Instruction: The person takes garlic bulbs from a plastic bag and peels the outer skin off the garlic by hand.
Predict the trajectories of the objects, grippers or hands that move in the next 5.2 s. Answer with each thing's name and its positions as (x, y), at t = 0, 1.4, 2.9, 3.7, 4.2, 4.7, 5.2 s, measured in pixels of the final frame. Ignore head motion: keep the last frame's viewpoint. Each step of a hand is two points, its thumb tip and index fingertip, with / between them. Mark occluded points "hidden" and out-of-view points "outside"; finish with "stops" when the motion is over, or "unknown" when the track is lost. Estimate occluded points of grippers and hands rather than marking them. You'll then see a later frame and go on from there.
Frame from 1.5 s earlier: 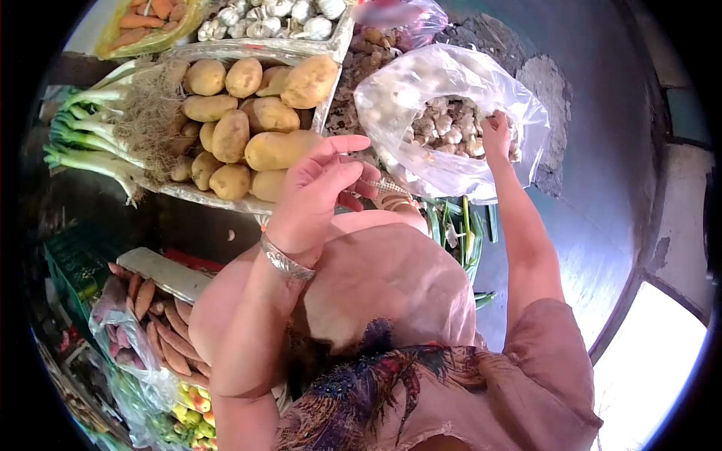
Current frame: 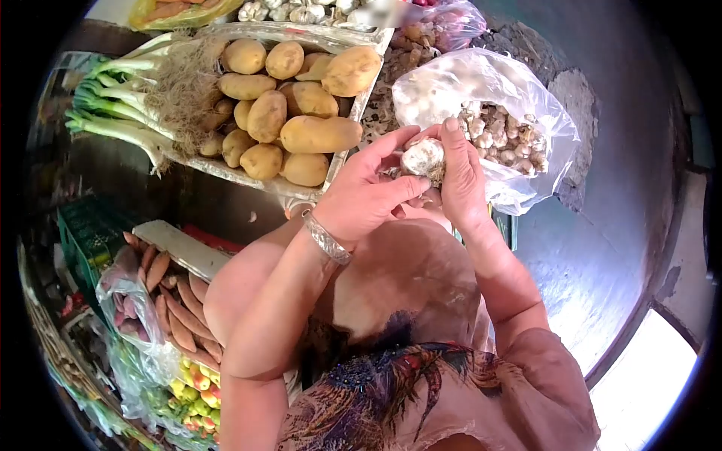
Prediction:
garlic bulb: (423, 159) (388, 144) (410, 167) (399, 148) (395, 155) (407, 171) (427, 173)
left hand: (422, 180)/(418, 135) (401, 173)/(389, 121) (404, 193)/(409, 134) (401, 166)/(400, 125) (389, 176)/(406, 124) (397, 192)/(423, 143) (401, 155)/(410, 148)
right hand: (457, 119)/(412, 144) (426, 162)/(427, 156) (429, 150)/(423, 148) (427, 163)/(430, 141) (421, 164)/(424, 146) (428, 158)/(423, 162) (442, 146)/(417, 145)

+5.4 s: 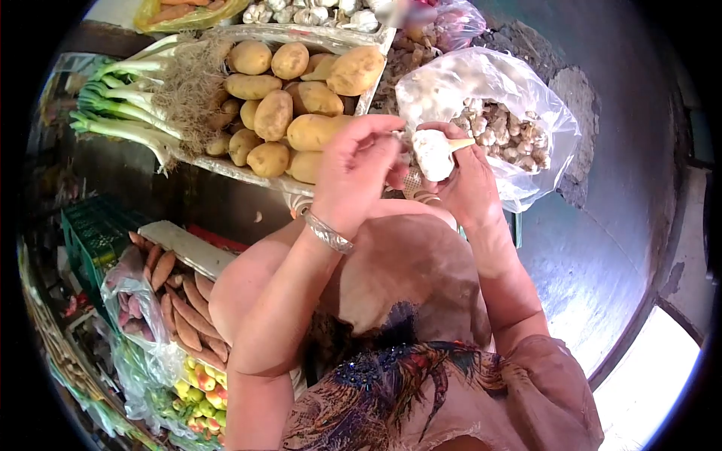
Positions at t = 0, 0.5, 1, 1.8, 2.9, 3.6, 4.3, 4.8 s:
garlic bulb: hidden hidden hidden hidden (482, 139) (431, 142) (421, 149) (446, 144)
left hand: (402, 141)/(402, 125) (403, 153)/(400, 148) (415, 146)/(400, 150) (414, 171)/(412, 141) (431, 170)/(430, 147) (437, 163)/(425, 121) (425, 172)/(428, 121) (414, 152)/(416, 147)
right hand: (454, 128)/(425, 131) (449, 135)/(417, 127) (453, 134)/(422, 125) (418, 58)/(411, 50) (478, 143)/(492, 130) (444, 170)/(448, 122) (453, 145)/(447, 111) (470, 131)/(442, 114)

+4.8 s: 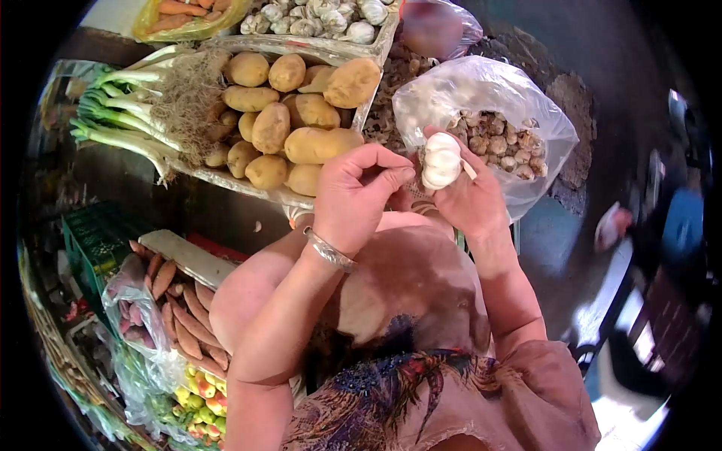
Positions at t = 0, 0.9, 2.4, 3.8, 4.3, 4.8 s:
garlic bulb: hidden hidden (489, 160) (423, 163) stops
left hand: (407, 169)/(410, 164) (412, 175)/(418, 169) (426, 174)/(430, 169) (438, 186)/(426, 147) (409, 161)/(413, 144) (394, 147)/(393, 131)
right hand: (464, 147)/(436, 129) (455, 111)/(452, 103) (489, 167)/(489, 159) (450, 159)/(435, 160) (434, 184)/(430, 136) (438, 180)/(441, 137)

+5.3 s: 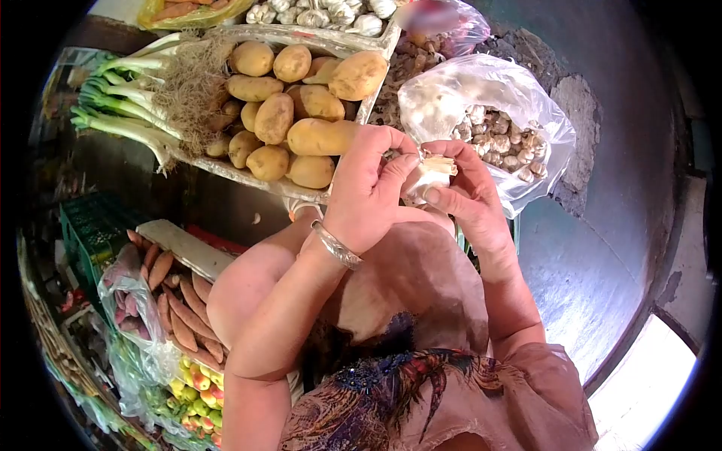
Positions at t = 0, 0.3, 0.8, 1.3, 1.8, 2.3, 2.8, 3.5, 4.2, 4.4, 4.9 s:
garlic bulb: (425, 178) (427, 179) (432, 169) (443, 159) (413, 158) (400, 148) (399, 147) (398, 143) (412, 152) (415, 156) (430, 156)
left hand: (409, 159)/(408, 155) (406, 156)/(405, 160) (408, 164)/(403, 161) (426, 176)/(424, 173) (418, 154)/(420, 133) (393, 133)/(402, 120) (402, 143)/(402, 120) (388, 129)/(398, 113) (424, 170)/(417, 116) (428, 177)/(423, 121) (418, 181)/(427, 126)
right hand: (430, 192)/(431, 146) (439, 193)/(432, 151) (426, 187)/(436, 147) (428, 178)/(443, 141) (422, 180)/(426, 146) (428, 178)/(428, 167) (413, 183)/(420, 165) (431, 178)/(440, 147) (440, 164)/(447, 123) (442, 165)/(434, 146) (452, 147)/(436, 126)

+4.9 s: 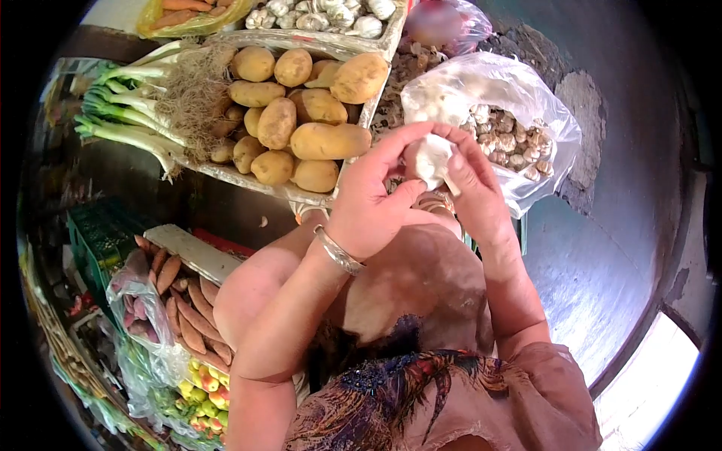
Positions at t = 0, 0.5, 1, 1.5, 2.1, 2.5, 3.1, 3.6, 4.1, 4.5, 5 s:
garlic bulb: (431, 160) (422, 99) hidden hidden hidden hidden hidden hidden hidden hidden hidden
garlic bulb: hidden hidden hidden hidden hidden hidden (519, 135) (509, 141) (467, 143) stops
left hand: (419, 186)/(427, 130) (417, 167)/(418, 138) (422, 170)/(427, 145) (427, 180)/(445, 164) (449, 190)/(450, 188) (459, 182)/(451, 184) (464, 188)/(463, 185) (468, 182)/(470, 176) (468, 154)/(462, 128) (458, 150)/(458, 134) (455, 147)/(455, 132)
right hand: (453, 150)/(436, 128) (434, 78)/(423, 78) (449, 130)/(438, 123) (495, 159)/(491, 154) (553, 176)/(564, 177) (568, 144)/(565, 151) (576, 153)/(578, 149) (512, 154)/(519, 136) (482, 142)/(472, 132) (479, 136)/(471, 135) (485, 135)/(467, 134)

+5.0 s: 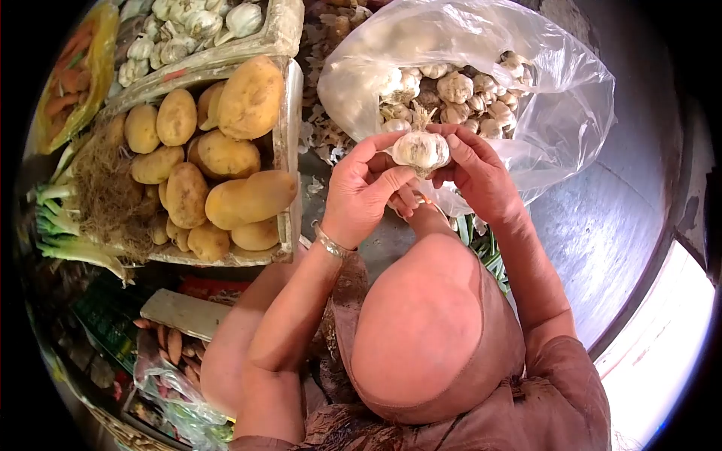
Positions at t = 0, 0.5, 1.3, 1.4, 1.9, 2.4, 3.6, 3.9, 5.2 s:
garlic bulb: (421, 151) (421, 161) (426, 165) (429, 171) (421, 173) (414, 167) (434, 169) (432, 176) (438, 184)
left hand: (411, 168)/(408, 137) (426, 176)/(420, 124) (426, 180)/(419, 133) (431, 184)/(421, 140) (424, 185)/(416, 146) (426, 182)/(419, 139) (410, 168)/(412, 160) (421, 168)/(420, 155) (411, 170)/(418, 167)
right hand: (455, 135)/(428, 133) (449, 138)/(429, 150) (439, 154)/(439, 143) (440, 149)/(441, 140) (433, 159)/(435, 154) (448, 143)/(445, 141) (456, 135)/(420, 129) (448, 142)/(419, 120) (449, 145)/(417, 130)

